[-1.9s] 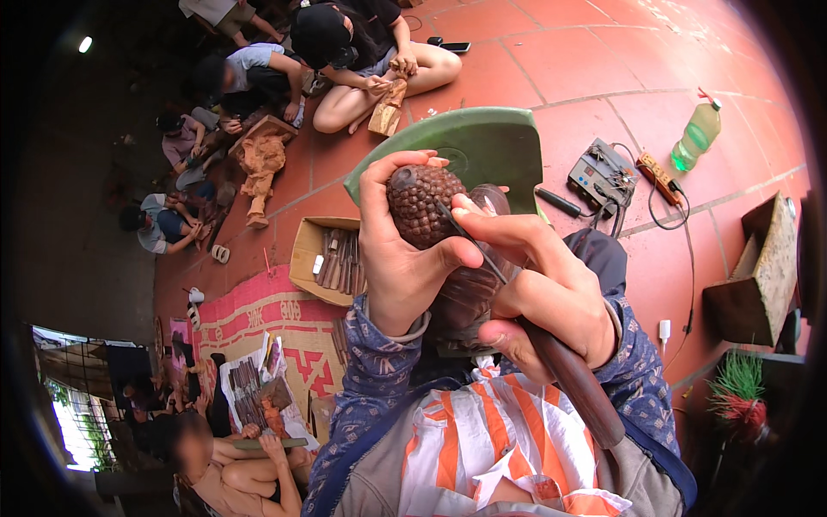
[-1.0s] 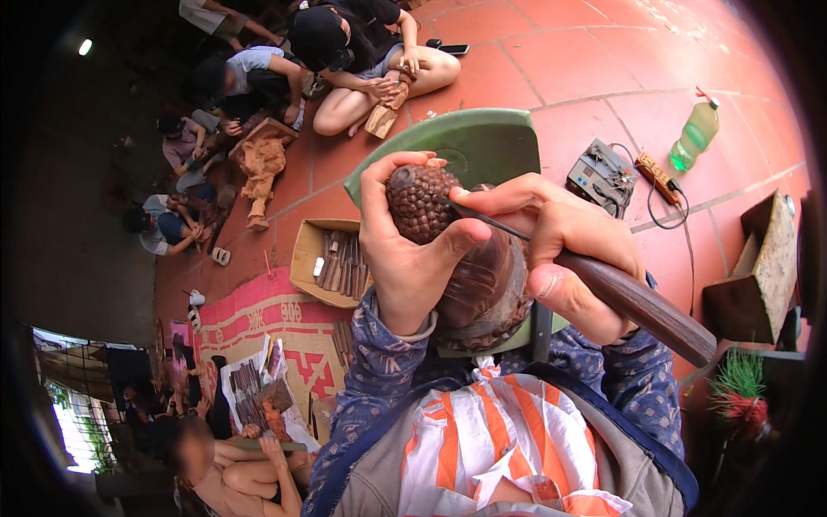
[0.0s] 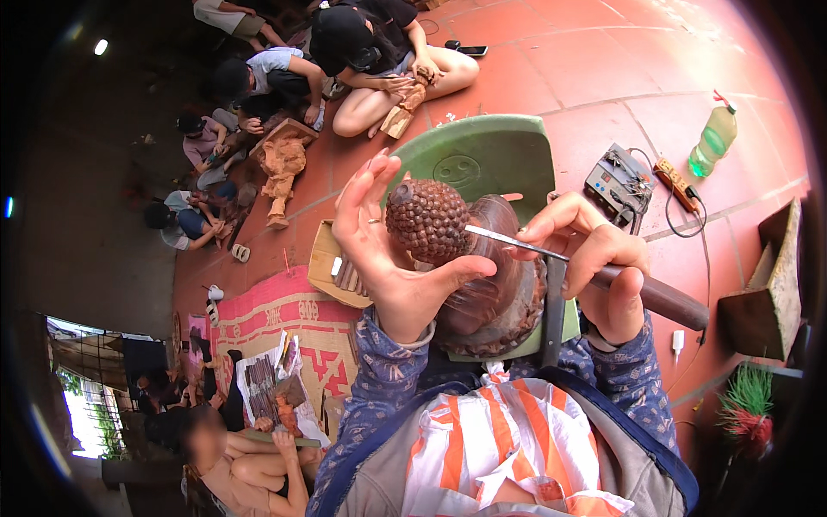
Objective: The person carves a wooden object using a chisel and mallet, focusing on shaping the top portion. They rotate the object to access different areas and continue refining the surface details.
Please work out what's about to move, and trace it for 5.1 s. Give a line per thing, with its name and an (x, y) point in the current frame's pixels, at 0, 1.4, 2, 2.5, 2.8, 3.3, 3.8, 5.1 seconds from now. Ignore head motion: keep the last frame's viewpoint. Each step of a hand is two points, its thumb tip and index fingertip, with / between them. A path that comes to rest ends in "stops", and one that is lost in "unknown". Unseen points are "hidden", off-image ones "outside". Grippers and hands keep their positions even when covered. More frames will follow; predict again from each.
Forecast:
wood-handled carving chisel: (597, 271) (564, 271) (563, 279) (573, 269) (540, 340) (578, 374) (569, 273) (569, 145)
left hand: (504, 269)/(402, 182) (479, 260)/(399, 174) (477, 254)/(402, 175) (482, 250)/(404, 176) (475, 266)/(394, 170) (484, 347)/(490, 331) (484, 350)/(473, 343) (497, 283)/(375, 209)
right hand: (645, 290)/(566, 295) (538, 286)/(525, 280) (543, 288)/(524, 282) (545, 284)/(529, 275) (501, 332)/(510, 310) (533, 382)/(525, 357) (506, 343)/(507, 319) (484, 185)/(508, 174)

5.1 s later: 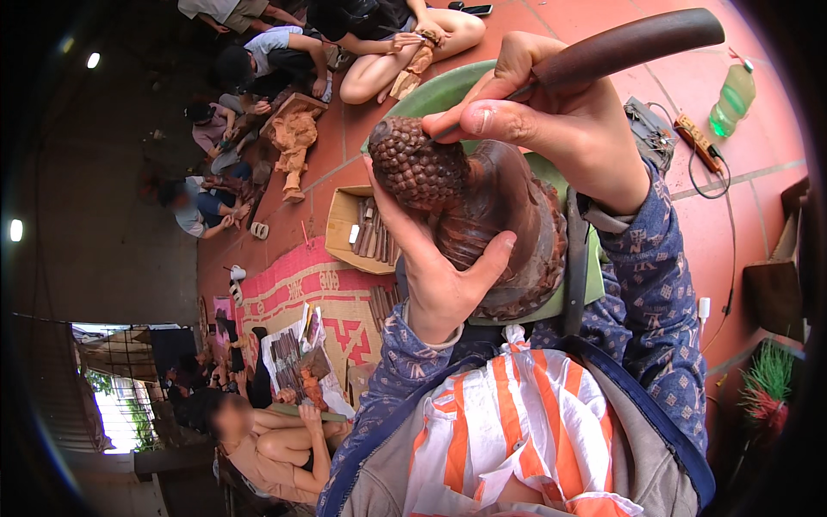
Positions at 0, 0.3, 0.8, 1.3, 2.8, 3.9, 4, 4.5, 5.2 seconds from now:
wood-handled carving chisel: (569, 69) (587, 114) (588, 98) (597, 138) (578, 74) (589, 99) (602, 137) (597, 202) (594, 194)
left hand: (507, 235)/(366, 162) (508, 235)/(366, 162) (508, 236)/(371, 161) (509, 234)/(372, 159) (507, 232)/(373, 161) (510, 231)/(376, 162) (511, 231)/(378, 162) (513, 231)/(384, 163) (515, 227)/(379, 155)
right hand: (476, 118)/(503, 106) (470, 146)/(510, 131) (473, 136)/(512, 125) (474, 151)/(512, 139) (462, 140)/(503, 125) (469, 138)/(513, 130) (472, 153)/(510, 144) (464, 170)/(493, 170) (501, 181)/(532, 169)

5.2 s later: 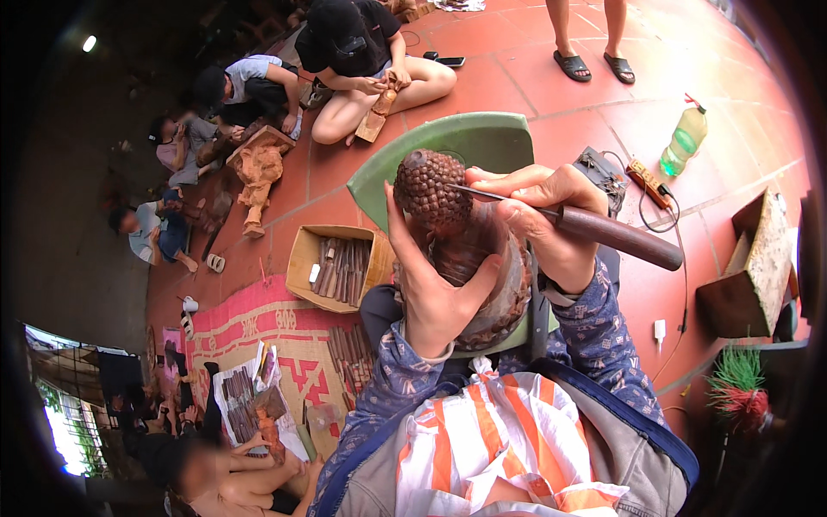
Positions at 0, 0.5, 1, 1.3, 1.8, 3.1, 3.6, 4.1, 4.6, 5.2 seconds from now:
wood-handled carving chisel: (571, 221) (559, 222) (555, 224) (554, 232) (560, 224) (589, 219) (572, 232) (580, 230) (598, 324) (571, 340)
right hand: (499, 212)/(523, 203) (490, 213)/(513, 202) (486, 213)/(507, 205) (482, 218)/(508, 211) (489, 212)/(515, 206) (486, 208)/(525, 205) (484, 208)/(513, 208) (494, 229)/(524, 226) (547, 327)/(563, 330) (521, 370)/(528, 358)

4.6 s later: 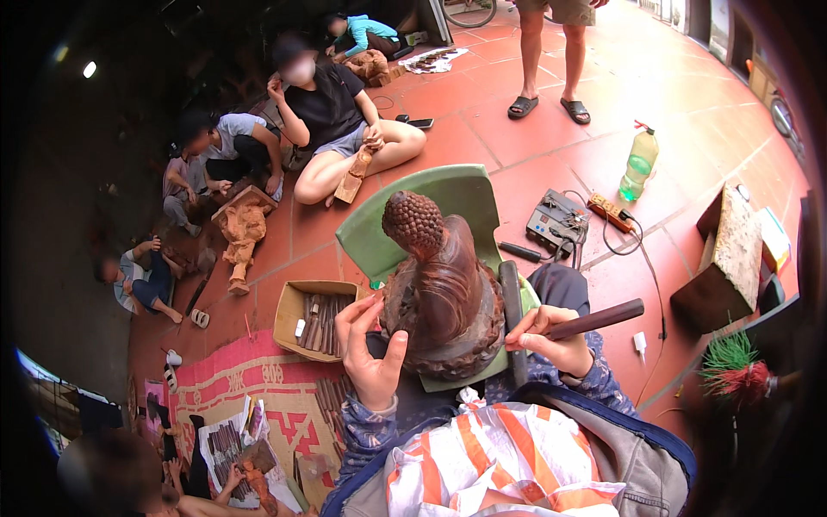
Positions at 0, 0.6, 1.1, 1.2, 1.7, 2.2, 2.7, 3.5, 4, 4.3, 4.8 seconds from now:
wood-handled carving chisel: (569, 328) (547, 346) (594, 298) (597, 300) (582, 256) (544, 254) (513, 291) (515, 294) (517, 291) (514, 299) (521, 291)
left hand: (406, 330)/(380, 304) (428, 369)/(419, 350) (445, 353)/(400, 311) (447, 351)/(393, 302) (464, 319)/(367, 242) (462, 305)/(368, 228) (464, 272)/(386, 183) (459, 252)/(412, 196) (464, 253)/(415, 197) (463, 253)/(417, 198) (466, 259)/(418, 198)
right hand: (522, 338)/(537, 340) (505, 381)/(510, 370) (594, 302)/(574, 303) (598, 300)/(582, 296) (590, 258)/(572, 249) (518, 271)/(541, 237) (505, 320)/(485, 300) (495, 299)/(485, 298) (500, 294)/(487, 296) (479, 304)/(484, 301) (497, 296)/(489, 297)

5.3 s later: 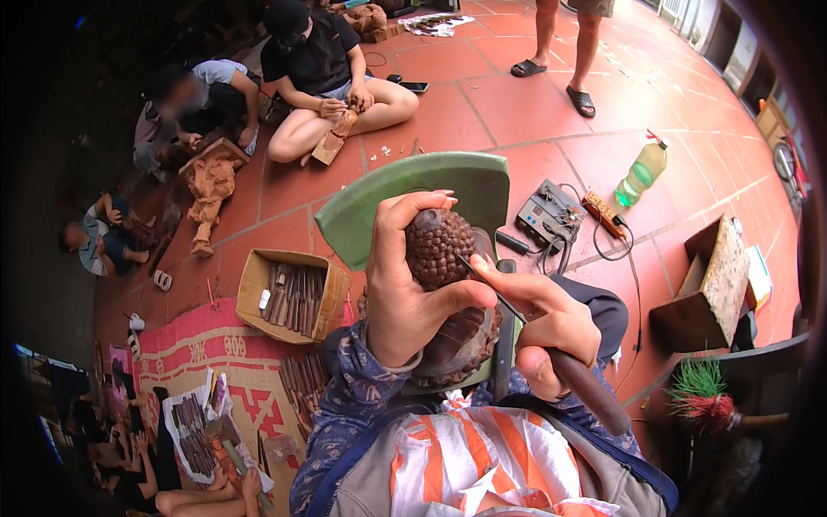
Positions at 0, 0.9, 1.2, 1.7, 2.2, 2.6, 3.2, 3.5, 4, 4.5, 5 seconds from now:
wood-handled carving chisel: (549, 349) (558, 336) (552, 341) (556, 343) (550, 340) (563, 343) (563, 344) (583, 316) (595, 297) (601, 288) (541, 374)
left hand: (501, 304)/(435, 201) (500, 306)/(434, 203) (496, 293)/(434, 203) (497, 294)/(428, 199) (497, 287)/(433, 202) (498, 297)/(426, 195) (496, 286)/(434, 199) (502, 295)/(429, 197) (498, 283)/(428, 196) (502, 283)/(435, 198) (461, 360)/(439, 328)
right hand: (513, 364)/(513, 342) (568, 364)/(525, 341) (556, 368)/(518, 344) (559, 361)/(522, 343) (543, 360)/(518, 341) (558, 355)/(528, 344) (541, 354)/(528, 338) (595, 304)/(550, 323) (582, 272)/(546, 310) (611, 264)/(561, 301) (522, 424)/(522, 364)

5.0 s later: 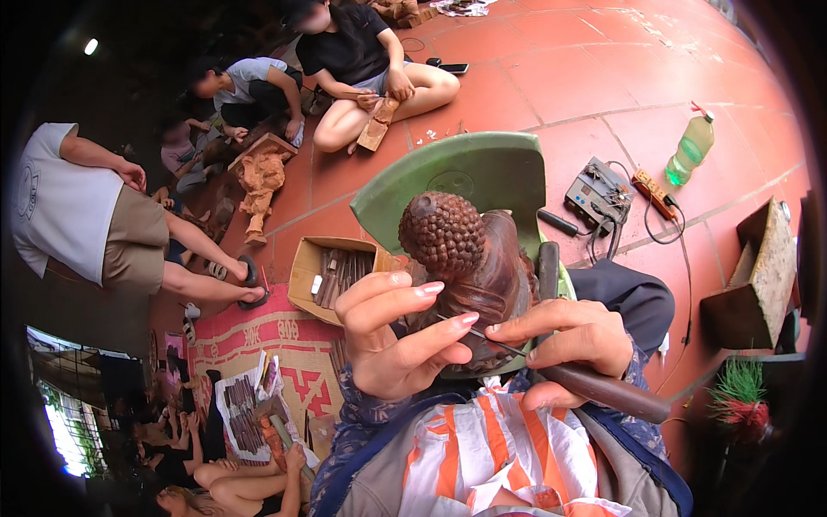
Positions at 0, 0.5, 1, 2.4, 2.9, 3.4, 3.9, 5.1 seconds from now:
wood-handled carving chisel: (553, 370) (561, 356) (526, 349) (581, 362) (579, 282) (566, 178) (556, 158) (581, 191)
left hand: (475, 349)/(448, 316) (441, 344)/(349, 231) (484, 315)/(410, 158) (483, 344)/(409, 277) (472, 321)/(465, 309) (501, 270)/(377, 185) (493, 265)/(395, 187) (494, 264)/(398, 188)
right hand: (528, 421)/(534, 357) (542, 407)/(520, 367) (493, 398)/(501, 365) (567, 428)/(553, 364) (502, 315)/(504, 302) (521, 183)/(524, 190) (507, 169)/(514, 177) (521, 196)/(528, 201)

